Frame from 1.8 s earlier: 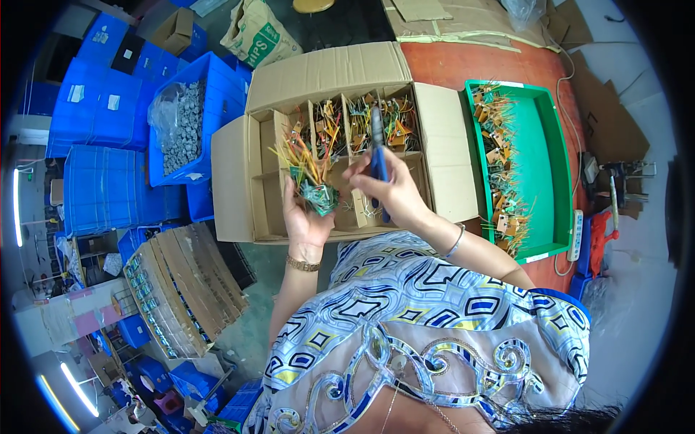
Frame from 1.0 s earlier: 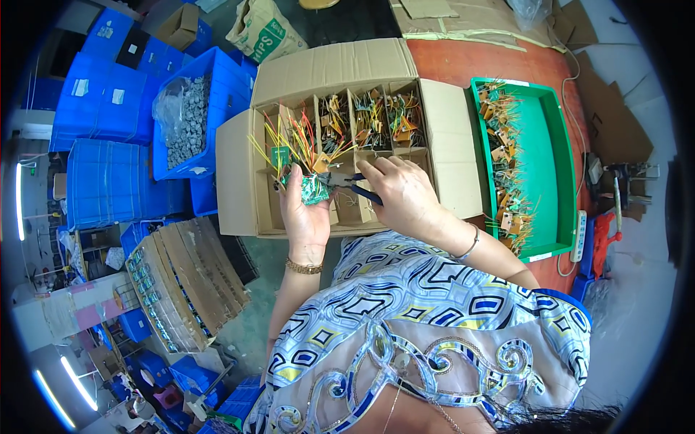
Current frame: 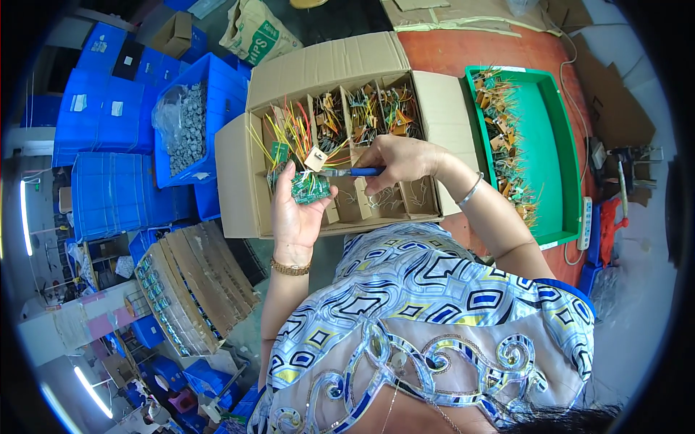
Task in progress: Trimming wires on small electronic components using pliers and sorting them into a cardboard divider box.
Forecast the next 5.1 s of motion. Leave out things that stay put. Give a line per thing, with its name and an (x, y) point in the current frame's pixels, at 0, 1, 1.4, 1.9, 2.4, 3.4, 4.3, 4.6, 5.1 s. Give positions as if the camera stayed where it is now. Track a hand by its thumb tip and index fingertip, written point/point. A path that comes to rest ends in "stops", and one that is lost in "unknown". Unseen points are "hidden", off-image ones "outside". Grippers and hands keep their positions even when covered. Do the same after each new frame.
blue-handled pliers: (353, 171) (376, 157) (364, 156) (448, 155) (499, 114) (414, 146) (343, 199) (353, 188) (350, 184)
bunch of wired circuit boards: (304, 174) (298, 155) (323, 152) (430, 140) (491, 99) stops
bunch of wired circuit boards: hidden hidden (303, 128) (303, 128) (303, 128) (268, 127) (324, 166) (300, 172) (304, 175)
left hand: (290, 161)/(303, 156) (304, 155)/(294, 148) (338, 159)/(316, 148) (413, 191)/(400, 134) (338, 179)/(337, 168) (291, 135)/(270, 119) (304, 173)/(317, 158) (286, 172)/(288, 161) (286, 172)/(289, 162)
right hand: (375, 194)/(367, 181) (365, 185)/(374, 175) (342, 168)/(345, 155) (441, 138)/(428, 133) (494, 118)/(507, 125) (399, 163)/(404, 150) (341, 209)/(335, 179) (368, 210)/(358, 177) (371, 196)/(368, 174)

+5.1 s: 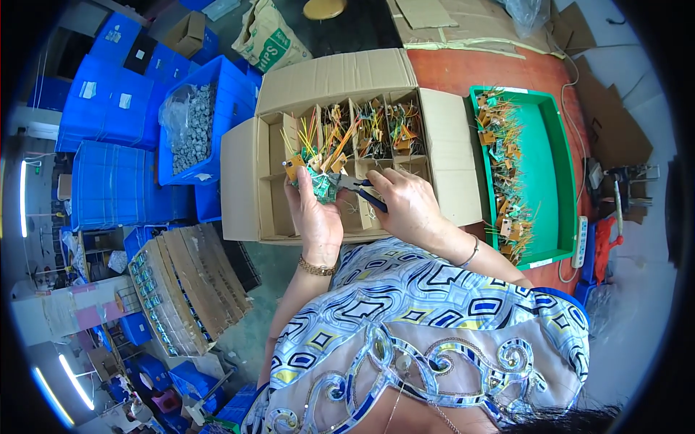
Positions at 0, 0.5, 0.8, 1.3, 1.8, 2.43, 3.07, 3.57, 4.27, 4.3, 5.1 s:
blue-handled pliers: (359, 188) (367, 187) (379, 180) (343, 163) (410, 149) (389, 153) (349, 171) (356, 180) (352, 184) (353, 181) (335, 150)
bunch of wired circuit boards: (318, 174) (325, 176) (334, 178) (326, 173) (308, 170) (312, 192) (308, 187) (315, 198) (316, 199) (315, 198) (302, 205)
left hand: (300, 171)/(302, 163) (311, 171)/(314, 166) (310, 167)/(326, 163) (334, 176)/(317, 160) (322, 178)/(298, 161) (288, 176)/(292, 163) (288, 180)/(282, 157) (295, 194)/(288, 167) (295, 191)/(291, 164) (295, 191)/(292, 164) (305, 189)/(331, 176)
right hand: (378, 201)/(377, 179) (394, 197)/(387, 186) (397, 203)/(392, 197) (350, 176)/(353, 161) (372, 160)/(387, 146) (394, 173)/(380, 140) (380, 189)/(363, 156) (384, 194)/(367, 174) (377, 202)/(363, 182) (378, 202)/(364, 184) (333, 179)/(334, 167)

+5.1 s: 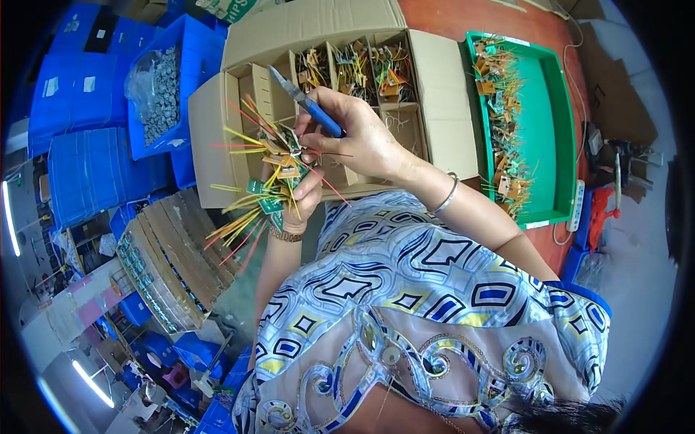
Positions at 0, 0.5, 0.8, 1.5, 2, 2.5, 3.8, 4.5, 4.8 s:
blue-handled pliers: (308, 105) (378, 97) (354, 133) (528, 123) (525, 122) (549, 131) (409, 117) (354, 93) (339, 69)
bunch of wired circuit boards: (274, 174) (249, 157) (320, 119) (500, 130) (500, 135) (504, 144) hidden hidden hidden
bunch of wired circuit boards: (313, 72) (313, 72) (313, 72) (313, 72) (313, 72) (306, 85) (260, 116) (257, 201) (258, 219)
left hand: (276, 152)/(306, 135) (244, 149)/(258, 129) (307, 119)/(312, 110) (357, 128)/(362, 121) (292, 101)/(285, 93) (322, 64)/(300, 55) (261, 107)/(251, 98) (264, 196)/(262, 181) (263, 211)/(264, 193)
right hand: (308, 139)/(307, 126) (357, 133)/(363, 113) (333, 163)/(349, 115) (510, 119)/(515, 124) (512, 117)/(517, 124) (535, 132)/(555, 128) (392, 125)/(397, 105) (332, 96)/(338, 77) (331, 98)/(326, 66)

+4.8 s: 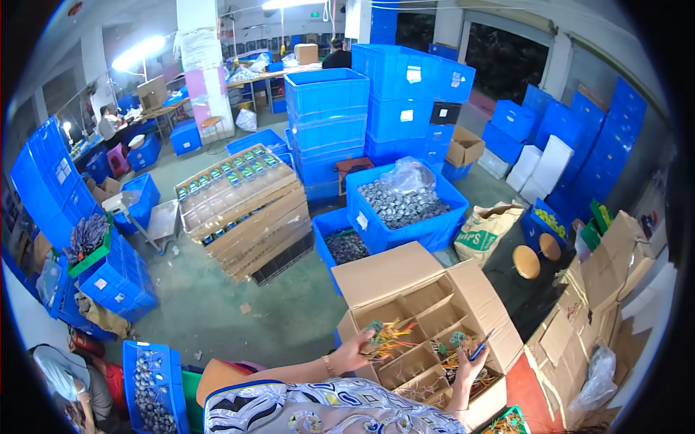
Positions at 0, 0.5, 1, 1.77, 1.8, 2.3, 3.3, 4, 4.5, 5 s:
blue-handled pliers: (479, 348) (449, 372) (452, 370) (456, 355) (454, 355) (453, 347) (449, 349) (456, 333) (458, 372) (463, 362)
bunch of wired circuit boards: (384, 337) (435, 354) (437, 360) (442, 321) (445, 322) (453, 321) (438, 336) (435, 342) (426, 374) (430, 364)
left hand: (374, 331)/(384, 327) (427, 351)/(430, 349) (430, 349)/(438, 348) (429, 315)/(432, 297) (431, 316)/(434, 298) (438, 319)/(440, 300) (428, 322)/(432, 309) (430, 343)/(437, 325) (428, 373)/(440, 354) (430, 353)/(436, 345)
right hand: (459, 351)/(478, 340) (435, 364)/(452, 355) (445, 361)/(455, 354) (456, 375)/(470, 352) (454, 373)/(467, 351) (452, 365)/(470, 342) (448, 365)/(449, 356) (443, 345)/(450, 340) (438, 371)/(449, 367) (443, 362)/(453, 360)

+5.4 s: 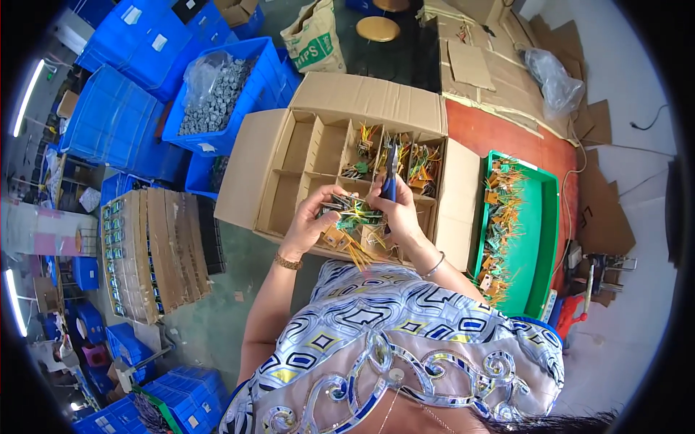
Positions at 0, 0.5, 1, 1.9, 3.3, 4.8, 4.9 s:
blue-handled pliers: (389, 179) (395, 197) (397, 184) (372, 208) (358, 196) (365, 191) (365, 192)
bunch of wired circuit boards: (352, 218) (342, 176) (346, 176) (332, 162) (316, 183) (322, 188) (323, 189)
left hand: (341, 214)/(343, 192) (318, 171)/(345, 167) (323, 182)/(315, 164) (316, 168)/(321, 157) (294, 167)/(330, 156) (313, 173)/(338, 165) (313, 173)/(338, 166)
right hand: (372, 198)/(379, 183) (371, 213)/(384, 199) (363, 190)/(383, 187) (366, 211)/(370, 179) (388, 208)/(377, 177) (391, 199)/(388, 193) (391, 201)/(388, 195)

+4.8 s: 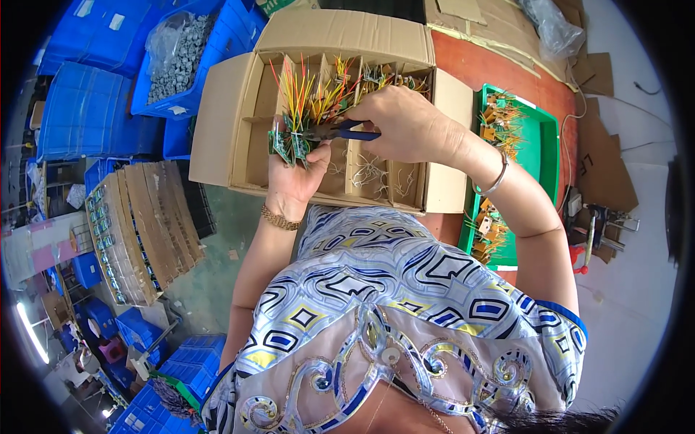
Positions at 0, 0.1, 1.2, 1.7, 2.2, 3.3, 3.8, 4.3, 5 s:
blue-handled pliers: (342, 130) (343, 132) (372, 135) (440, 147) (515, 202) (348, 63) (341, 64) (388, 166) (361, 175)
bunch of wired circuit boards: (295, 132) (296, 132) (267, 120) (419, 125) (493, 186) (494, 166) hidden hidden hidden
bunch of wired circuit boards: hidden hidden (338, 90) (338, 90) (338, 90) (286, 137) (254, 159) (342, 154) (329, 165)
left hand: (282, 116)/(310, 104) (282, 116)/(310, 105) (264, 113)/(273, 97) (400, 142)/(406, 130) (418, 170)/(424, 159) (299, 146)/(291, 136) (264, 167)/(257, 162) (328, 146)/(327, 136) (336, 206)/(317, 181)
right hand: (373, 137)/(370, 131) (374, 139)/(370, 133) (354, 147)/(368, 142) (416, 147)/(421, 128) (500, 194)/(502, 200) (346, 80)/(359, 71) (343, 73)/(350, 66) (372, 148)/(370, 143) (342, 152)/(334, 155)

